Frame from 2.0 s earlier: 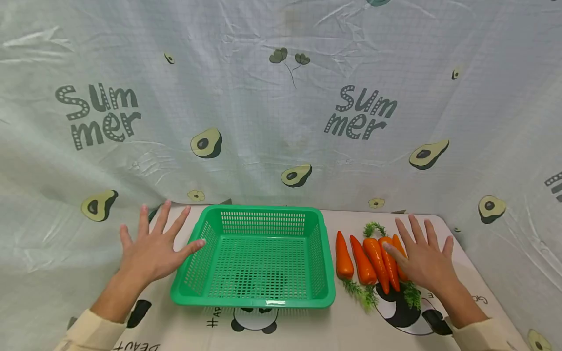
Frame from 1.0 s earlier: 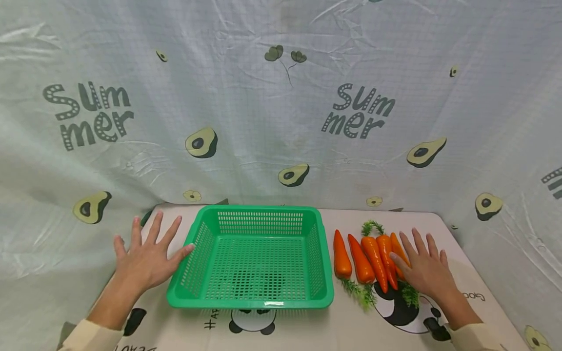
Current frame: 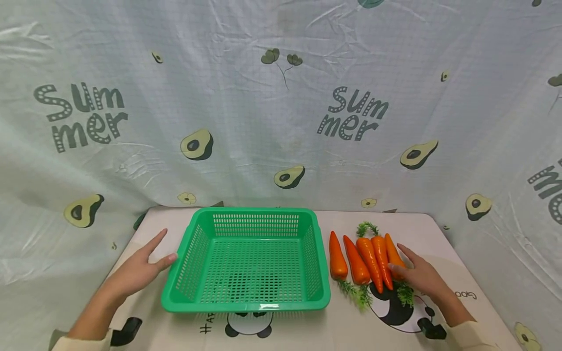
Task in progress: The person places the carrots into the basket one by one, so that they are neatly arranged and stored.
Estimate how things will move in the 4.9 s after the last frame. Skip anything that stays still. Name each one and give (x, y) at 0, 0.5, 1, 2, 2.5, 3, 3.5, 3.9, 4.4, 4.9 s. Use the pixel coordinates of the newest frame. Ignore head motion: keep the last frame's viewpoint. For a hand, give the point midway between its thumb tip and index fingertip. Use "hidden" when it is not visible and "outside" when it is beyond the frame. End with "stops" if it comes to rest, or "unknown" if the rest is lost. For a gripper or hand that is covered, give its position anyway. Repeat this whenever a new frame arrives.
orange carrot with green leaves: (393, 255) (393, 255) (394, 256) (397, 252) (396, 249) (390, 247) (381, 242) (372, 239) (364, 237) (356, 235)
left hand: (168, 239) (170, 243) (173, 251) (174, 254) stops
right hand: (389, 252) (392, 255) (392, 258) (396, 256) (394, 253) (388, 250) (380, 245) (371, 242) (364, 240) (356, 239)

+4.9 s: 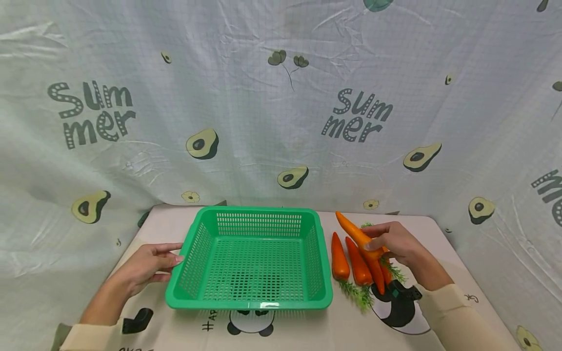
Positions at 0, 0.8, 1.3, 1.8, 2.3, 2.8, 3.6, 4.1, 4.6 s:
orange carrot with green leaves: (358, 236) (343, 232) (331, 229) (314, 226) (298, 226) (283, 225) (266, 228) (261, 235) (262, 239)
right hand: (359, 240) (343, 237) (334, 233) (318, 229) (303, 227) (288, 226) (271, 230) (268, 235) (268, 239)

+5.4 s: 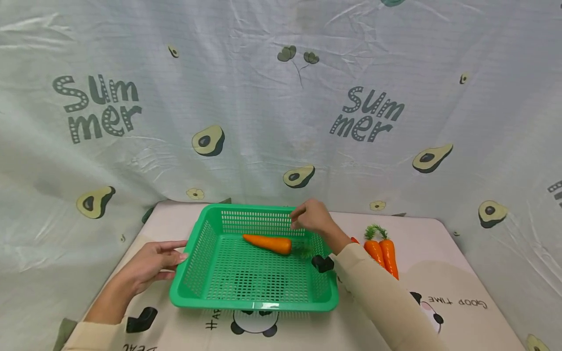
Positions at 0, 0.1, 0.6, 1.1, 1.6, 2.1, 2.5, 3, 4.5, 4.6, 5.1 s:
orange carrot with green leaves: (390, 259) (390, 259) (390, 259) (390, 259) (390, 259) (397, 264) (394, 263) (391, 261) (390, 251) (387, 251) (374, 244)
right hand: (287, 222) (293, 218) (329, 210) (359, 226) (385, 246) (387, 250) (383, 254) (381, 253) (374, 233) (372, 232) (361, 226)

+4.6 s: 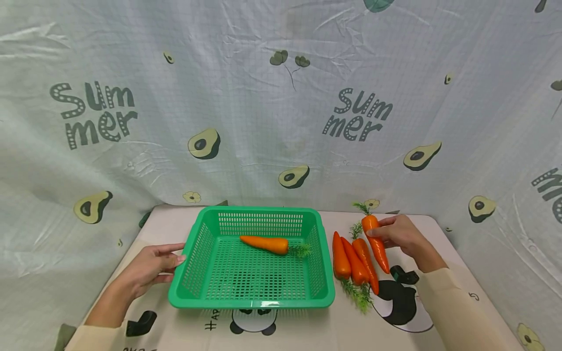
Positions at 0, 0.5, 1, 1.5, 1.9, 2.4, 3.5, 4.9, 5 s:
orange carrot with green leaves: (376, 243) (365, 237) (355, 236) (343, 233) (336, 232) (324, 231) (299, 230) (276, 237) (275, 236)
right hand: (366, 229) (355, 224) (344, 222) (332, 220) (324, 218) (310, 218) (284, 220) (259, 230) (258, 231)

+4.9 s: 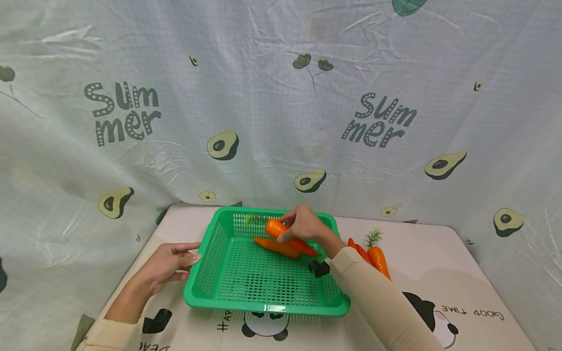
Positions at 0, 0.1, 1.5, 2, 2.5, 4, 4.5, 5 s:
orange carrot with green leaves: (292, 240) (290, 240) (281, 248) (279, 249) (281, 254) stops
right hand: (274, 232) (273, 233) (266, 244) (265, 249) (267, 252) (334, 231) (357, 239) (376, 251)

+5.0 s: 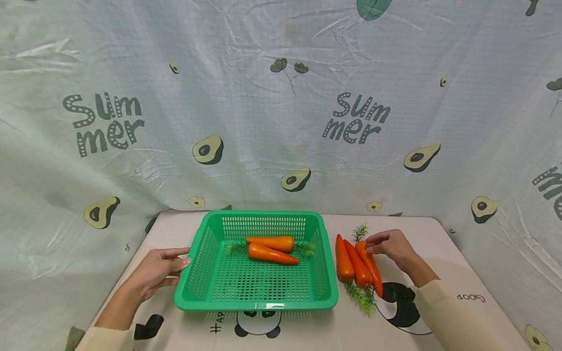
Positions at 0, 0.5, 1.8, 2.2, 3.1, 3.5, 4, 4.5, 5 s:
orange carrot with green leaves: (370, 265) (370, 265) (370, 256) (368, 251) (356, 243) (347, 241) (335, 239) (324, 236) (313, 236)
right hand: (362, 246) (367, 251) (363, 247) (360, 242) (347, 232) (338, 229) (327, 227) (315, 227) (304, 227)

